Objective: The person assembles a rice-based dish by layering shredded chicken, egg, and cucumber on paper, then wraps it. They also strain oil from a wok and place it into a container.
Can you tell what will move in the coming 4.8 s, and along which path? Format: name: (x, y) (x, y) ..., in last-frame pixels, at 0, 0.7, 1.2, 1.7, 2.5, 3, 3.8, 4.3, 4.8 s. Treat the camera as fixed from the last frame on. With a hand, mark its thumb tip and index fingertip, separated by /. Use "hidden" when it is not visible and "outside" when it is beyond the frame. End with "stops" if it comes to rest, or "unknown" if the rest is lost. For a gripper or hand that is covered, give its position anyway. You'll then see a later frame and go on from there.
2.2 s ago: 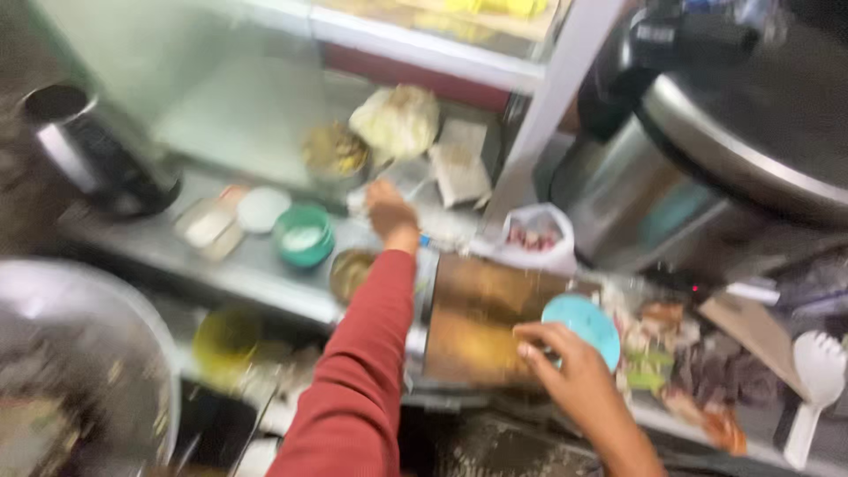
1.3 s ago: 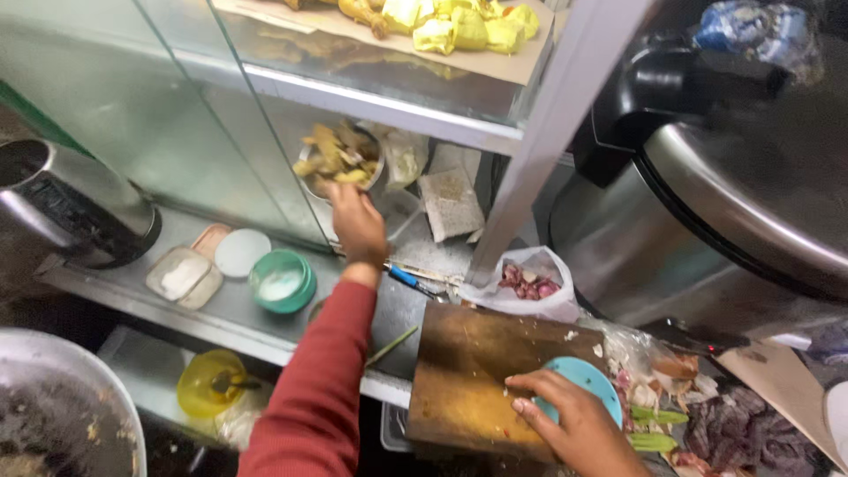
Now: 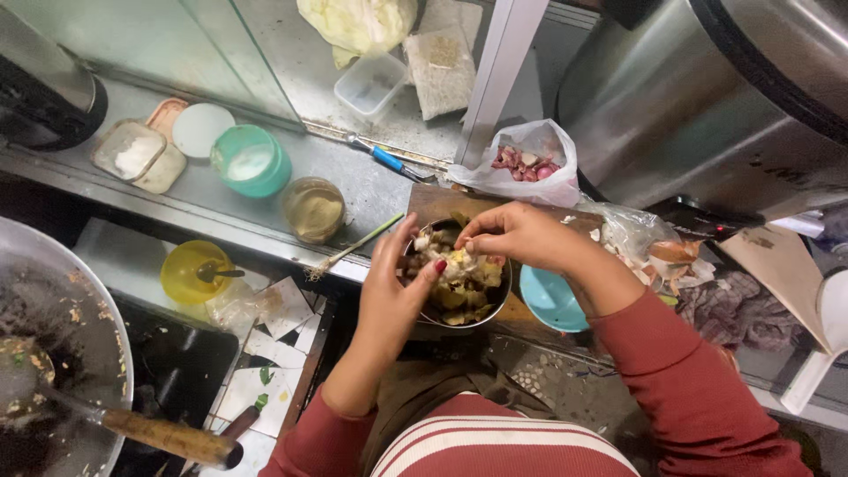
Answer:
bony chicken scrap: (450, 262) (463, 271) (487, 255) (466, 257) hidden hidden (476, 248) hidden hidden
large yellow chicken piece: hidden hidden hidden hidden hidden outside (471, 177) (458, 252) (463, 249)
left hand: (438, 264)/(413, 214) (442, 293)/(447, 278) (448, 296)/(446, 274) (454, 272)/(451, 240) outside (233, 24)/outside (445, 197)/(445, 142) (462, 270)/(447, 230) (460, 262)/(453, 237)
right hand: (469, 246)/(459, 248) (473, 282)/(454, 268) (495, 261)/(479, 239) (480, 268)/(477, 244) outside outside (502, 203)/(501, 161) (472, 281)/(464, 245) (485, 256)/(479, 237)

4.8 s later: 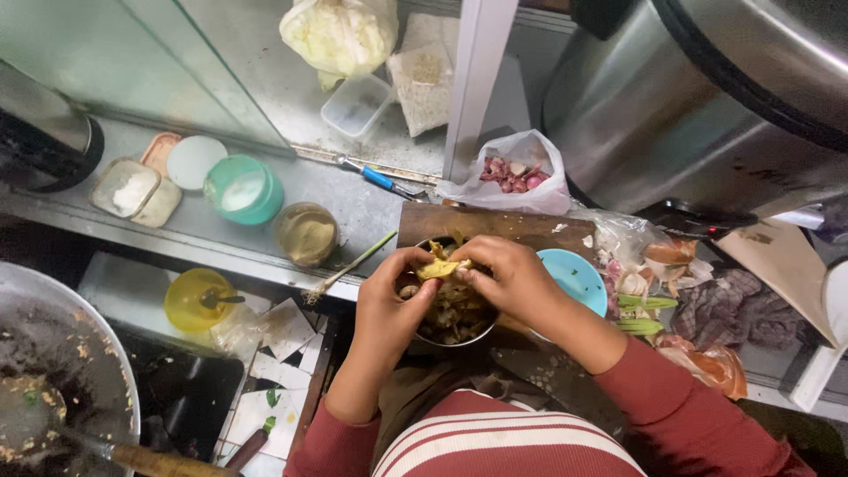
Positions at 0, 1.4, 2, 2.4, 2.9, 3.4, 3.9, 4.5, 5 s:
left hand: (437, 283)/(428, 259) outside/(712, 467) outside outside outside outside outside outside outside
right hand: (462, 274)/(456, 256) outside outside outside outside outside outside outside outside

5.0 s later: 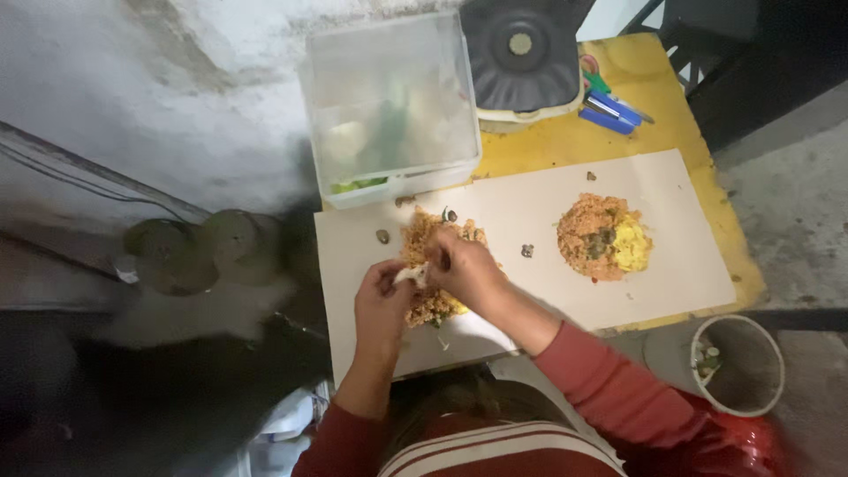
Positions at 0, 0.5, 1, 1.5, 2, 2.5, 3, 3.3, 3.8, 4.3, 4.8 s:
torn chunk of white chicken meat: (412, 274) (411, 274) (411, 267) (402, 265) (403, 253) (392, 253) (402, 255) (418, 253) (425, 261) (436, 241) (436, 241)
left hand: (407, 280)/(402, 264) (416, 277)/(408, 259) (412, 271)/(410, 256) (403, 272)/(401, 259) (406, 260)/(405, 246) (397, 259)/(394, 244) (404, 260)/(404, 248) (423, 263)/(413, 246) (427, 264)/(421, 253) (436, 264)/(438, 265) outside
right hand: (434, 272)/(436, 264) (433, 266)/(429, 251) (438, 259)/(437, 249) (433, 265)/(433, 258) (438, 252)/(439, 250) (436, 260)/(436, 250) (441, 252)/(436, 243) (432, 251)/(431, 241) (440, 255)/(441, 246) (468, 243)/(466, 233) (348, 261)/(340, 235)

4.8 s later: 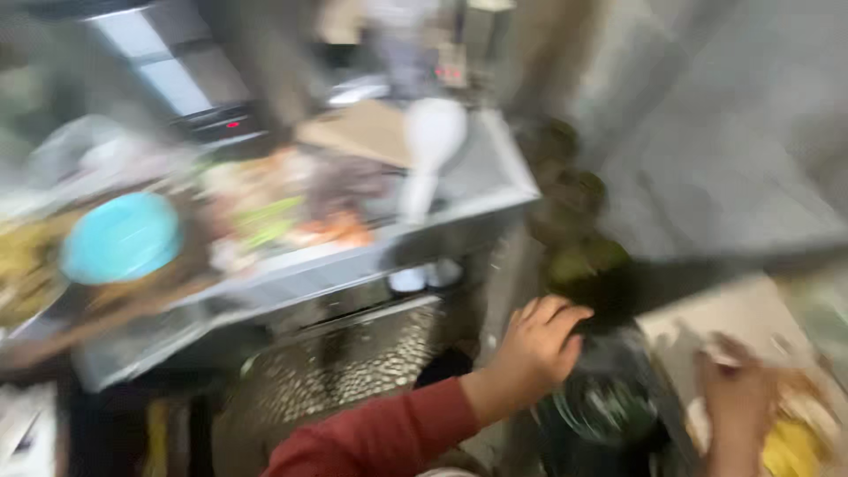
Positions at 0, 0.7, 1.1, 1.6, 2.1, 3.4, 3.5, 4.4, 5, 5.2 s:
large yellow chicken piece: hidden outside outside (4, 209) outside hidden hidden hidden hidden hidden
small yellowish chunk of chicken meat: hidden hidden hidden hidden (248, 216) outside outside outside outside outside
left hand: (577, 338)/(588, 310) outside (41, 231)/outside (54, 236)/(2, 197) (212, 229)/(223, 198) outside outside outside outside outside
right hand: (693, 350)/(712, 337) (95, 182)/(94, 169) (57, 225)/(55, 208) (68, 197)/(64, 191) (244, 220)/(255, 220) outside outside outside outside outside

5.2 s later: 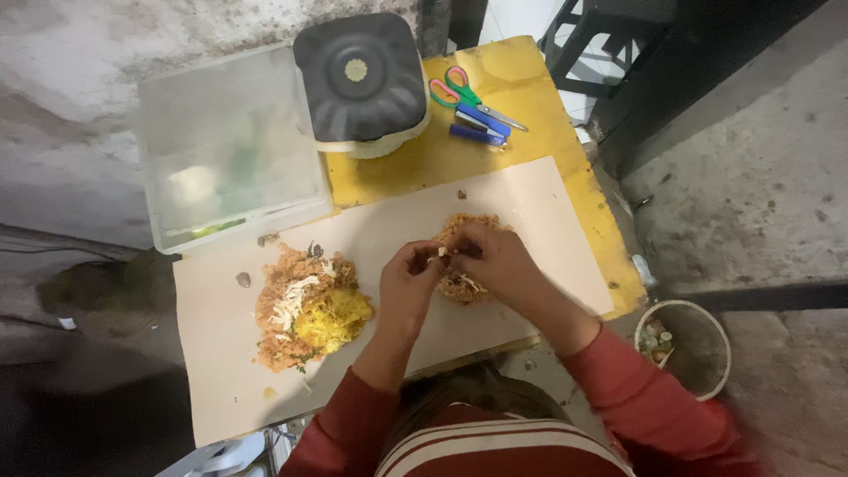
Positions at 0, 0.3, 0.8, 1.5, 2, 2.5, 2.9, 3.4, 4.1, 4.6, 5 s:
small yellowish chunk of chicken meat: (441, 253) (424, 252) (445, 248) (461, 255) (459, 248) (454, 267) stops
left hand: (439, 259)/(440, 248) (423, 249)/(420, 243) (441, 256)/(435, 238) (442, 257)/(445, 248) (456, 255)/(455, 239) (451, 266)/(456, 258) (422, 290)/(406, 255) outside outside outside outside
right hand: (453, 258)/(452, 250) (469, 258)/(467, 247) (472, 251)/(472, 239) (474, 250)/(472, 237) (465, 247)/(463, 225) (490, 246)/(481, 235) (470, 294)/(470, 254) outside outside outside outside

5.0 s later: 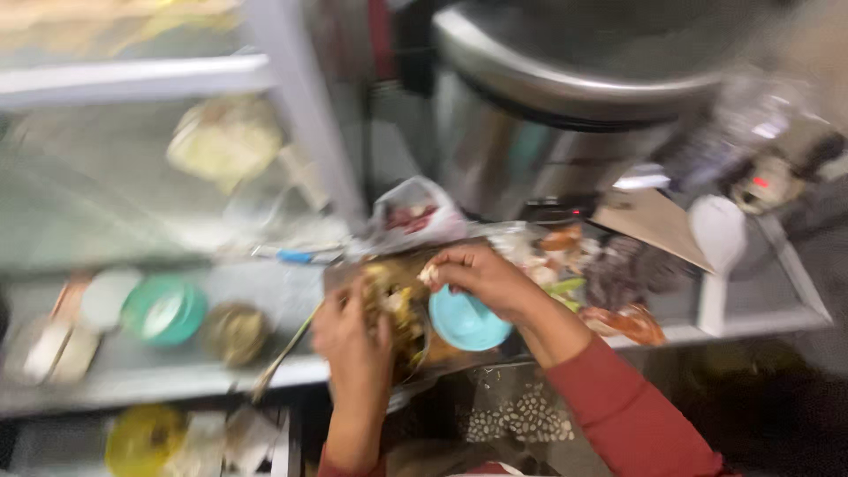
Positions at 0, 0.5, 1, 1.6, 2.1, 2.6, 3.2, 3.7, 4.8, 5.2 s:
thin sliver of chicken meat: (428, 274) outside outside hidden hidden hidden hidden hidden hidden hidden
left hand: (379, 314)/(365, 276) outside outside outside outside outside outside outside outside outside
right hand: (433, 272)/(423, 277) outside outside outside outside outside outside unknown

